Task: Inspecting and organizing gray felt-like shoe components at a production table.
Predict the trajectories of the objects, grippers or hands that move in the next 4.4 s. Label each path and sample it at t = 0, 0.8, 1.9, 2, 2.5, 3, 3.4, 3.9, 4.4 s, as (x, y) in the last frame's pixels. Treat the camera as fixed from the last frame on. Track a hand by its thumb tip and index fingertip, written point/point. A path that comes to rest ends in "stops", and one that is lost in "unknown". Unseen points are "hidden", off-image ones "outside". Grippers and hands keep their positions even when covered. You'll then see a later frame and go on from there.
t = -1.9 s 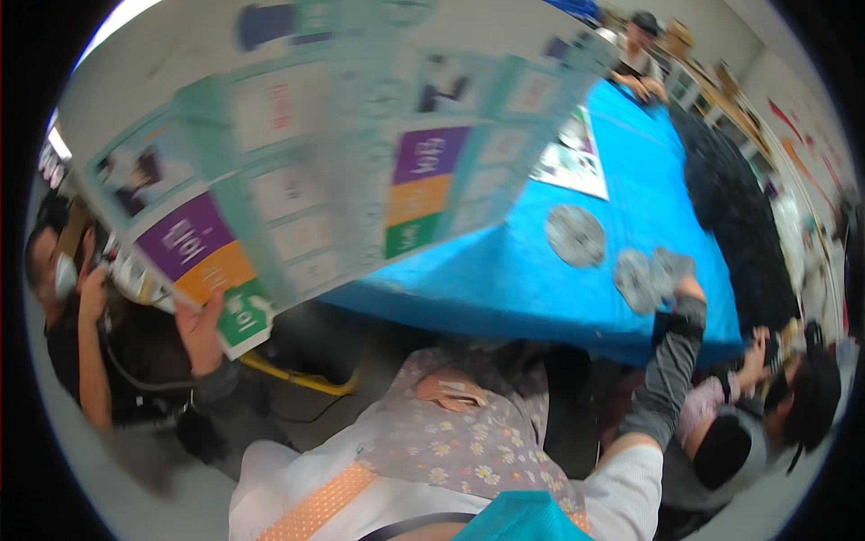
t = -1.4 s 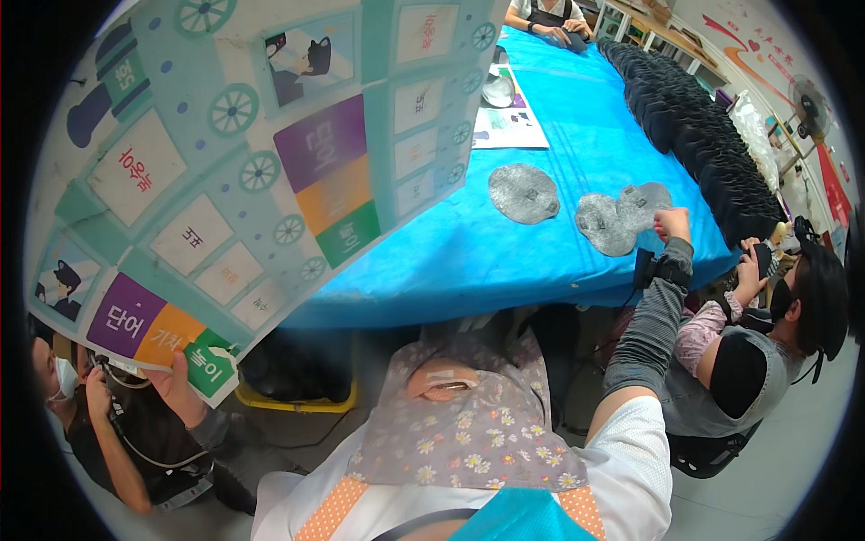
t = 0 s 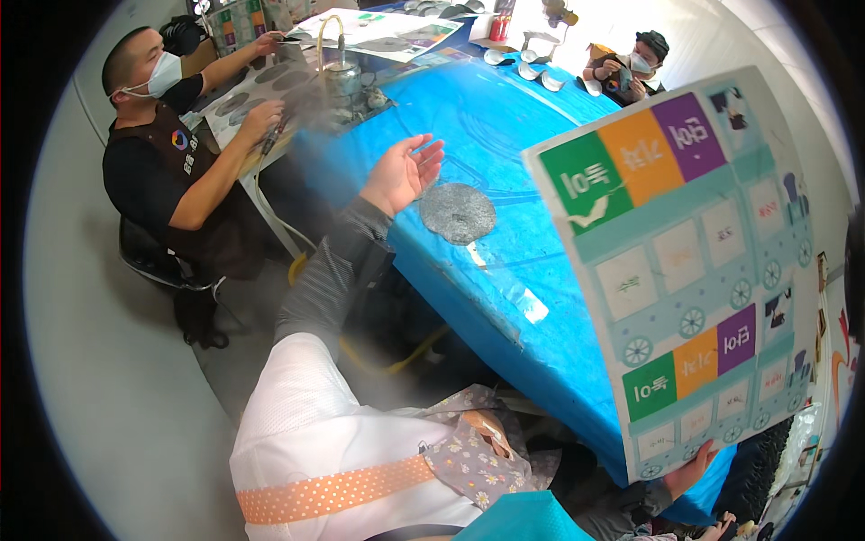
empty printed train-pattern sheet: (689, 284) (688, 302) (446, 53) (431, 32) outside outside hidden hidden hidden
printed sheet loaded with gray felt ovals: (385, 30) (385, 30) (553, 8) outside outside outside outside (604, 39) (560, 81)
left hand: (419, 135)/(431, 135) (436, 15)/(419, 32) (544, 116)/(553, 77) (548, 110)/(565, 71) (546, 122)/(559, 83) (519, 109)/(540, 77) (515, 125)/(534, 99) (538, 145)/(541, 138) (522, 126)/(524, 126)
right hand: (710, 439)/(717, 425) (708, 454)/(715, 439) (636, 199)/(630, 185) (612, 157)/(605, 147) (592, 175)/(584, 168) (561, 125)/(553, 121) (612, 190)/(601, 187) (663, 393)/(656, 389) (637, 391)/(632, 387)

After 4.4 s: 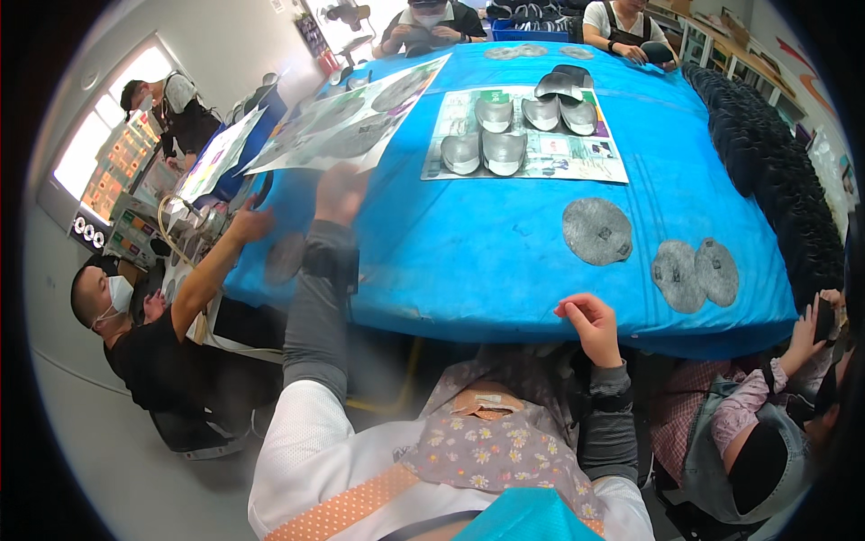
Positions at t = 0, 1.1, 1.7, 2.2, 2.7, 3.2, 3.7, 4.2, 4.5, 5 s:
printed sheet loaded with gray felt ovals: (349, 119) (382, 117) (588, 96) (672, 143) (663, 147) stops
gray felt oval: (314, 253) (314, 253) (314, 253) (314, 253) (314, 253) (314, 253) (359, 256) (390, 271) (406, 268) (564, 254)
left hand: (356, 169)/(357, 167) (390, 144)/(386, 133) (525, 137)/(529, 114) (631, 150)/(619, 136) (562, 194)/(588, 177) (342, 278)/(327, 265) (350, 288)/(343, 273) (347, 296)/(333, 279) (317, 292)/(313, 285) (298, 287)/(271, 280)
right hand: (568, 302)/(563, 301) (571, 303)/(566, 298) (546, 305)/(547, 302) (540, 310)/(542, 304) (541, 306)/(542, 303) (540, 306)/(540, 303) (531, 312)/(532, 301) (405, 277)/(397, 273) (434, 273)/(429, 270) (576, 261)/(586, 240)

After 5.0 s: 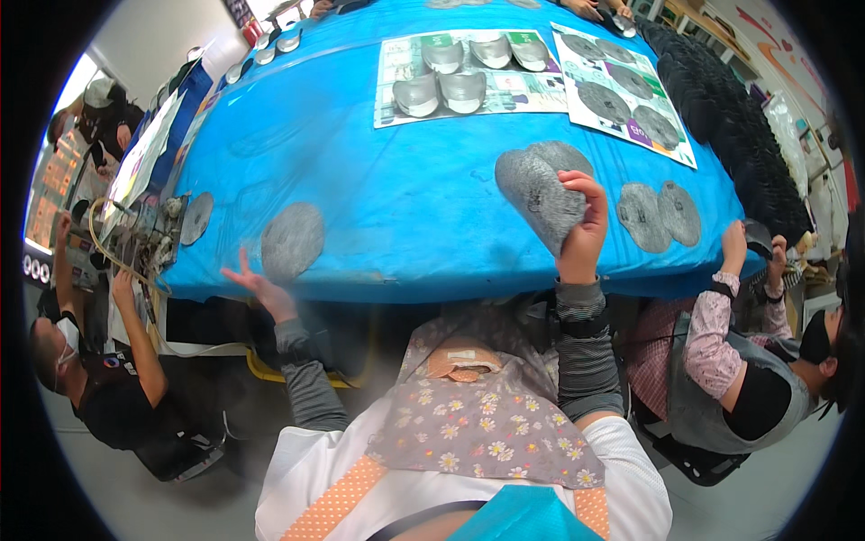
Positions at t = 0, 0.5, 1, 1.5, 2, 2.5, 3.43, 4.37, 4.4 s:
gray felt oval: (538, 197) (497, 273) (475, 246) (537, 214) (579, 216) (561, 204) (531, 209) (542, 215) (542, 215)
left hand: (252, 267)/(221, 266) (498, 293)/(489, 223) (483, 237)/(470, 203) (448, 201)/(433, 162) (505, 241)/(509, 222) (498, 244)/(490, 227) (482, 234)/(473, 220) (484, 242)/(461, 216) (485, 242)/(462, 217)
right hand: (557, 203)/(568, 182) (507, 261)/(510, 242) (499, 269)/(503, 247) (540, 236)/(537, 230) (590, 240)/(586, 225) (576, 224)/(563, 214) (551, 226)/(544, 226) (561, 231)/(555, 226) (563, 230)/(555, 226)

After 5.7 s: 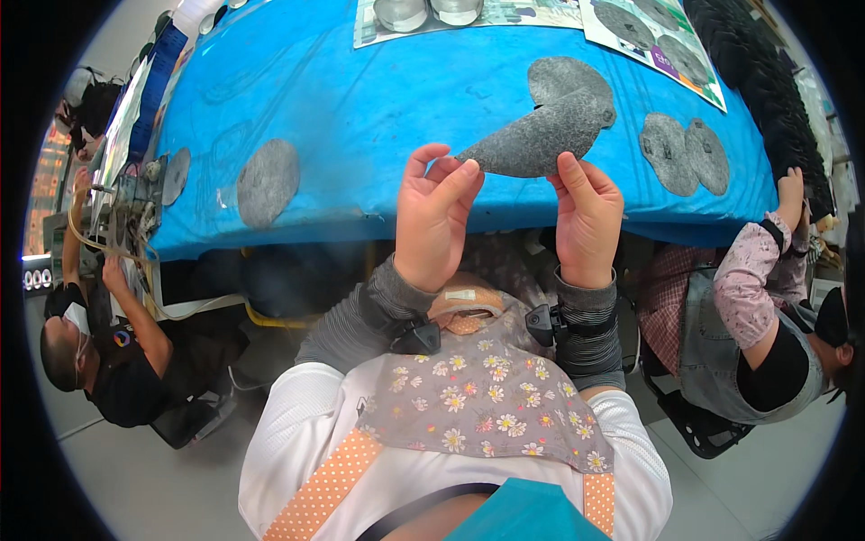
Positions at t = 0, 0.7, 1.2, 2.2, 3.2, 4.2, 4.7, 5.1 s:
gray felt oval: (538, 138) (561, 140) (584, 187) (587, 243) (598, 266) (597, 261) (620, 210) (623, 215)
curved black heel piece with gray interior: (401, 12) (401, 12) (401, 10) (409, 139) (440, 204) (464, 204) (483, 191) (494, 168)
left hand: (466, 165)/(443, 143) (480, 170)/(468, 115) (429, 28)/(363, 5) (394, 125)/(369, 89) (394, 251)/(477, 159) (393, 165)/(485, 149) (418, 158)/(510, 162) (483, 256)/(512, 149)
right hand: (567, 154)/(556, 163) (566, 169)/(584, 176) (632, 198)/(633, 180) (622, 237)/(627, 220) (630, 249)/(628, 230) (624, 247)/(626, 231) (626, 240)/(635, 232) (627, 241)/(635, 234)

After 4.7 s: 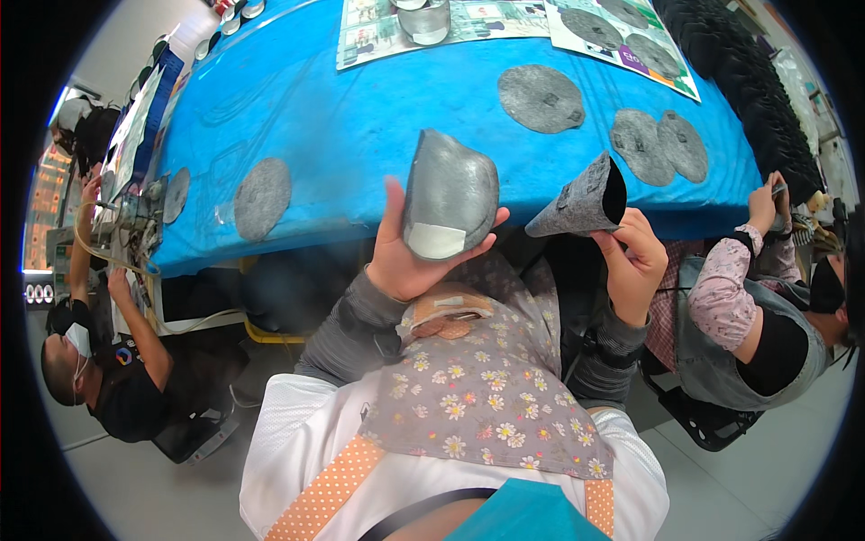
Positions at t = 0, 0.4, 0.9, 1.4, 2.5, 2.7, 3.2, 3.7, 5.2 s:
gray felt oval: (584, 202) (586, 205) (598, 281) (602, 261) (606, 264) (606, 265) (600, 260) (571, 240) (458, 179)
curved black heel piece with gray interior: (450, 195) (449, 169) (530, 260) (538, 261) (545, 263) (546, 263) (548, 259) (526, 247) (458, 166)
left hand: (385, 167)/(473, 165) (431, 242)/(468, 151) (513, 312)/(541, 200) (526, 304)/(542, 212) unknown
right hand: (593, 230)/(600, 221) (593, 231)/(600, 223) (589, 245)/(589, 236) (589, 242)/(595, 231) (588, 241)/(592, 231) (588, 240)/(593, 231) (587, 242)/(591, 231) (573, 228)/(575, 217) (483, 214)/(491, 217)

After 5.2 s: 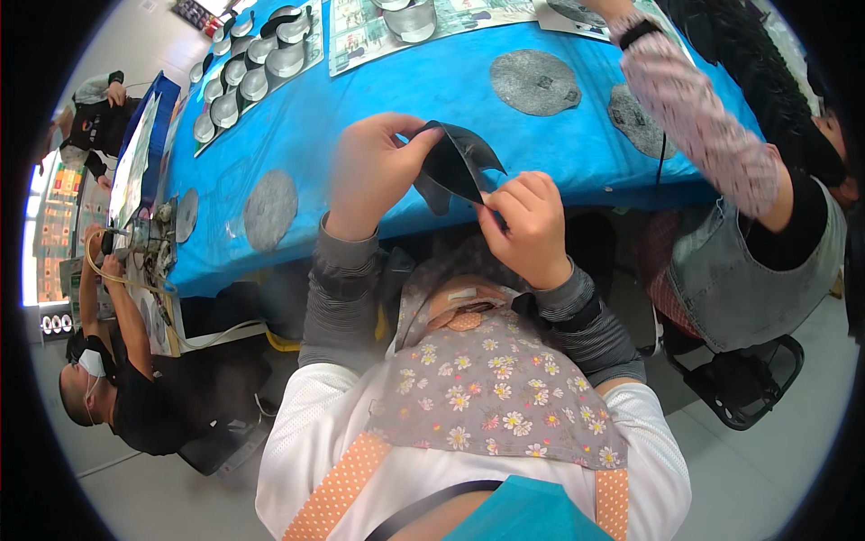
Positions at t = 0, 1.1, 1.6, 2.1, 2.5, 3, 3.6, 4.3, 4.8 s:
gray felt oval: (457, 169) (511, 167) (514, 187) (502, 185) (497, 173) (498, 174) (477, 187) (466, 204) (488, 216)
curved black heel piece with gray interior: (457, 157) (525, 108) (556, 122) (499, 127) (491, 129) (499, 131) (465, 150) (490, 226) (493, 250)
left hand: (435, 129)/(427, 131) (450, 198)/(433, 182) (471, 204)/(455, 196) (449, 202)/(436, 206) (443, 185)/(430, 194) (452, 186)/(432, 188) (418, 171)/(427, 139) (463, 193)/(442, 155) (447, 203)/(447, 194)
right hand: (486, 201)/(494, 204) (557, 132)/(547, 130) (584, 162)/(559, 128) (560, 158)/(527, 140) (550, 150)/(513, 135) (556, 152)/(517, 134) (494, 188)/(495, 189) (517, 196)/(521, 191) (534, 211)/(529, 203)

